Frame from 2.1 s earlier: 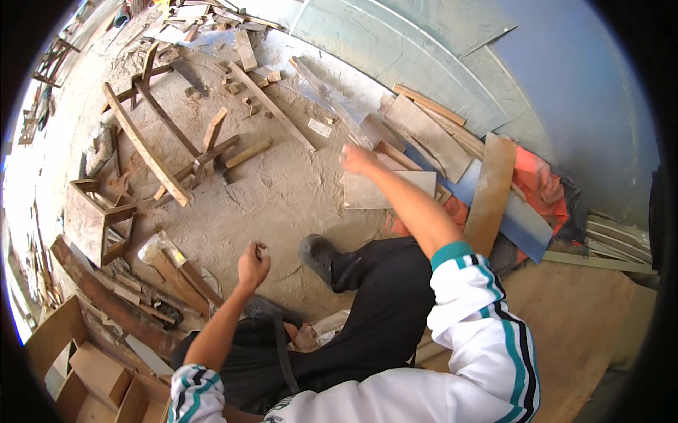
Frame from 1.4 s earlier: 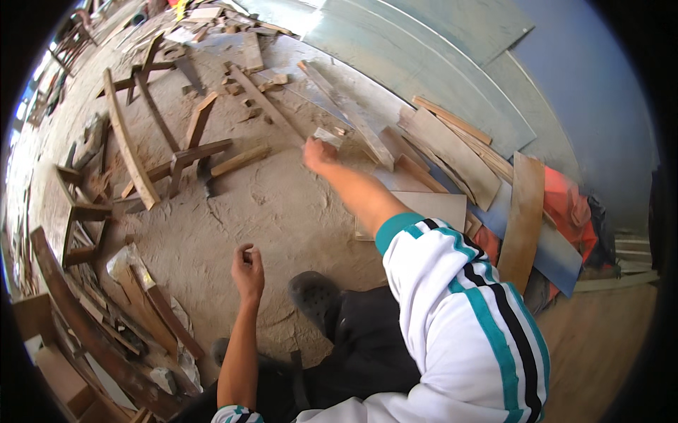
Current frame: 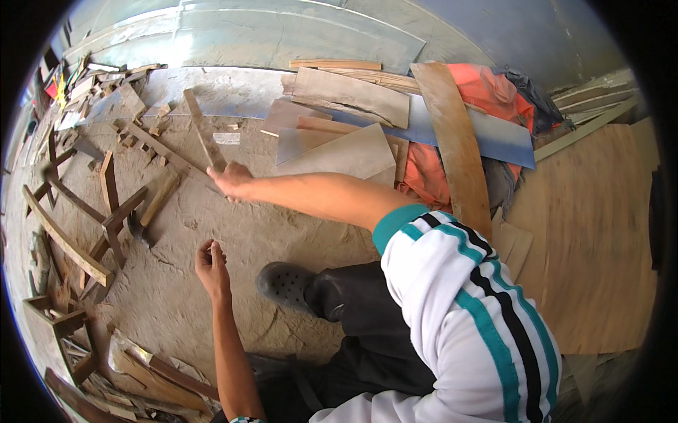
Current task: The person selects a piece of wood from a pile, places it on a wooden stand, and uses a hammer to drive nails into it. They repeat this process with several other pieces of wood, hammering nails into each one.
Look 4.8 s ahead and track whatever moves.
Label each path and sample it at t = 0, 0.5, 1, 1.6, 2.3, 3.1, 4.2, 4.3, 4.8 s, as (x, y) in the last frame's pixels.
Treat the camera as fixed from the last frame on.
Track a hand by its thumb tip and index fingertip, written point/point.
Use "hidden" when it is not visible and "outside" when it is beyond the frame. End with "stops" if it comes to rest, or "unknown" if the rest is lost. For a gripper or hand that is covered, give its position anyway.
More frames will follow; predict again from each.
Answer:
white board with nails: hidden hidden hidden hidden hidden (431, 63) (391, 116) (387, 135) (397, 139)
long weathered wooden stick: (207, 140) (199, 200) (234, 176) (246, 160) (238, 166) (247, 157) (254, 152) stops
long thin brown plywood strip: (458, 146) (458, 146) (458, 146) (458, 146) (458, 146) (478, 96) (452, 139) (452, 139) (444, 154)
orange-tan wooden batten: (381, 79) (381, 79) (381, 79) (381, 79) (381, 79) (399, 33) (336, 111) (331, 112) (331, 112)
left hand: (215, 242)/(215, 242) (215, 236)/(229, 243) (278, 206)/(267, 204) (303, 174)/(297, 181) (301, 185)/(286, 191) (306, 179)/(291, 180) (319, 144)/(297, 146) (371, 155)/(344, 141) (388, 143)/(375, 145)
right hand: (209, 170)/(225, 186) (220, 245)/(236, 252) (311, 151)/(320, 147) (413, 103)/(416, 109) (410, 87)/(410, 98) (454, 61)/(453, 69) (395, 98)/(402, 103) (394, 110)/(403, 111) (407, 126)/(425, 113)

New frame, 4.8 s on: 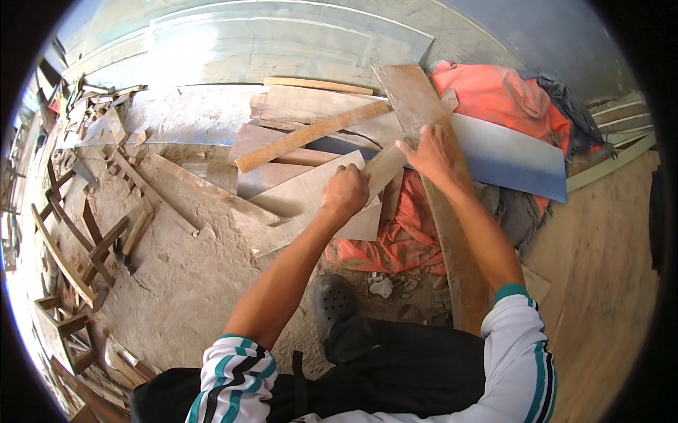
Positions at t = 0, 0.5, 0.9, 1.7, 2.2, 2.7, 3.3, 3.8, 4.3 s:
white board with nails: (383, 169) (402, 142) (406, 133) (111, 180) (66, 192) (73, 192) (78, 192) (79, 192) (76, 201)
long thin brown plywood strip: (445, 190) (465, 157) (528, 134) hidden hidden hidden hidden hidden hidden
left hand: (370, 176)/(356, 176) (372, 162)/(362, 167) (382, 129)/(369, 144) (116, 226)/(129, 209) (96, 255)/(105, 249) (91, 287)/(95, 282) (90, 297)/(93, 292) (90, 292)/(92, 287) (99, 298)/(102, 295)
right hand: (400, 150)/(428, 131) (458, 141)/(459, 117) (521, 134)/(528, 125) (101, 154)/(111, 160) (69, 191)/(77, 192) (76, 194)/(86, 190) (81, 194)/(90, 186) (82, 194)/(92, 186) (78, 203)/(87, 190)

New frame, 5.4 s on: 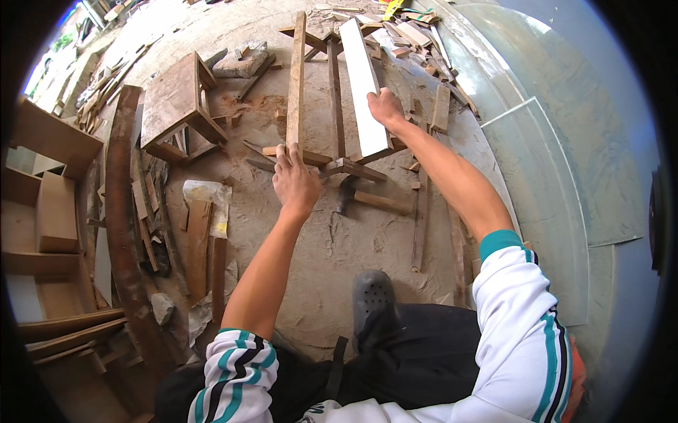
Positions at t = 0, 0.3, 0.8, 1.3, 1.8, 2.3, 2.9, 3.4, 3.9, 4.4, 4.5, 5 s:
white board with nails: (362, 87) (365, 84) (365, 86) (363, 86) (361, 85) (331, 62) (212, 144) (202, 190) (193, 193) (194, 204) stops
left hand: (314, 171)/(291, 143) (314, 171)/(292, 143) (314, 172)/(291, 143) (316, 173)/(292, 144) (315, 173)/(291, 145) (313, 151)/(292, 145) (242, 117)/(268, 122) (193, 178)/(202, 171) (195, 177)/(211, 176) (193, 184)/(210, 189) (194, 187)/(211, 191) (194, 190)/(205, 202)
right hand: (369, 93)/(377, 101) (369, 89)/(378, 96) (370, 91)/(379, 97) (370, 92)/(379, 98) (370, 93)/(376, 98) (344, 71)/(351, 77) (294, 158)/(287, 143) (301, 132)/(300, 120) (289, 183)/(300, 175) (289, 185)/(301, 183) (287, 187)/(300, 186) (292, 179)/(300, 185)

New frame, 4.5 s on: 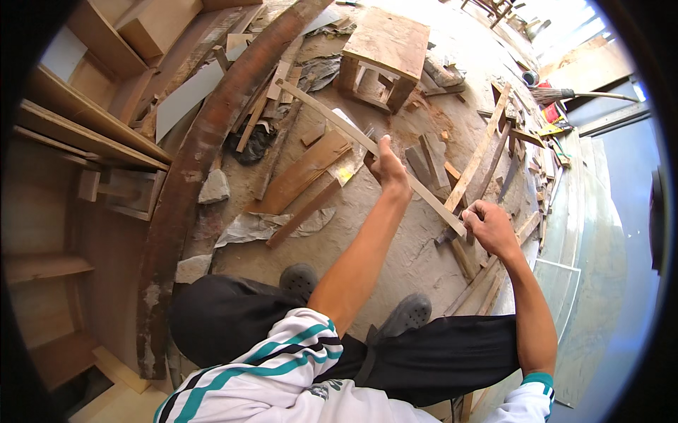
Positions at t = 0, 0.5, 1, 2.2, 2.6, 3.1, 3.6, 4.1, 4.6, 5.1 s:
white board with nails: (373, 147) (361, 146) (360, 148) (425, 150) (474, 172) (450, 200) (431, 201) (383, 234) (342, 225) (332, 215)
left hand: (380, 133)/(384, 149) (378, 136)/(361, 147) (379, 142)/(366, 151) (433, 155)/(432, 173) (484, 183)/(467, 195) (465, 222)/(467, 185) (445, 216)/(449, 188) (403, 254)/(411, 227) (373, 248)/(373, 207) (362, 237)/(369, 200)
right hand: (464, 211)/(467, 217) (461, 205)/(459, 213) (433, 228)/(441, 209) (458, 159)/(457, 136) (484, 175)/(483, 157) (480, 223)/(478, 199) (566, 189)/(562, 180) (460, 265)/(470, 255) (444, 253)/(456, 253) (442, 253)/(444, 260)

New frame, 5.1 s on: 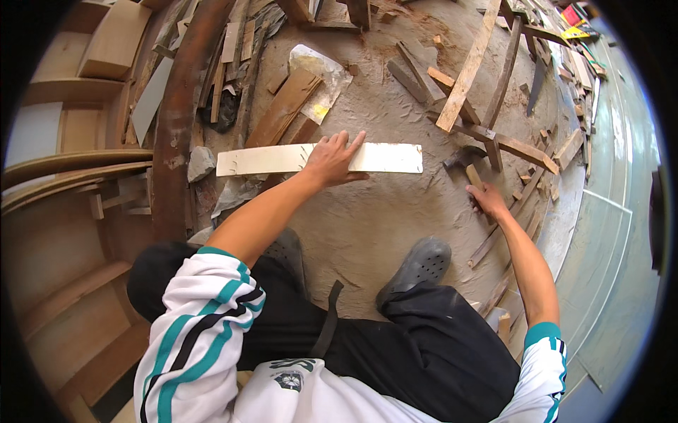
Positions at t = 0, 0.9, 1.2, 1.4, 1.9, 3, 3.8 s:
white board with nails: (320, 158) (278, 143) (278, 140) (302, 143) (344, 156) (321, 164) (323, 164)
claw hammer with wooden handle: (474, 178) (462, 190) stops
short reddish-brown wood block: (295, 143) (295, 143) (295, 143) (295, 143) (334, 199) (391, 182) (392, 187)
left hand: (361, 176)/(360, 132) (306, 159)/(314, 129) (308, 157)/(314, 127) (330, 156)/(332, 126) (360, 173)/(360, 137) (350, 186)/(366, 142) (374, 185)/(382, 154)
right hand: (468, 185)/(473, 193) (377, 217)/(386, 206) (323, 198)/(339, 189) (321, 189)/(342, 183) (325, 195)/(356, 173) (380, 204)/(403, 195) (382, 202)/(402, 195)

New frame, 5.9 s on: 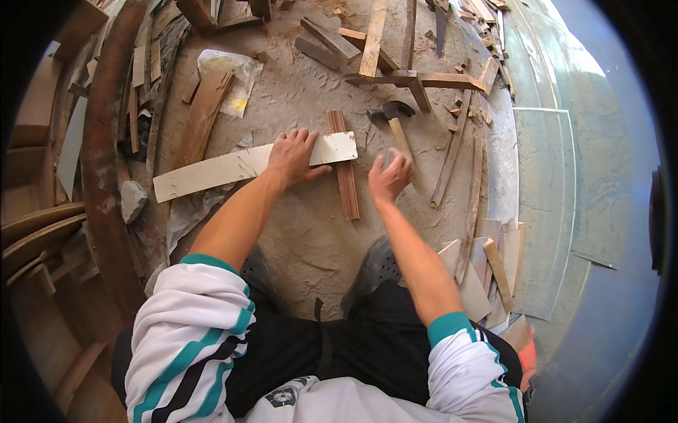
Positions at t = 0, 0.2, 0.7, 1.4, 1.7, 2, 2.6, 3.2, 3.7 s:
claw hammer with wooden handle: (398, 134) (395, 135) (388, 136) (392, 136) (393, 131) (395, 143) (373, 187) (354, 186) (350, 193)
right hand: (376, 155)/(391, 151) (389, 147)/(407, 143) (379, 132)/(378, 136) (381, 135)/(386, 140) (383, 128)/(386, 133) (384, 141)/(392, 142) (361, 188)/(371, 190) (352, 196)/(360, 198) (352, 193)/(362, 197)

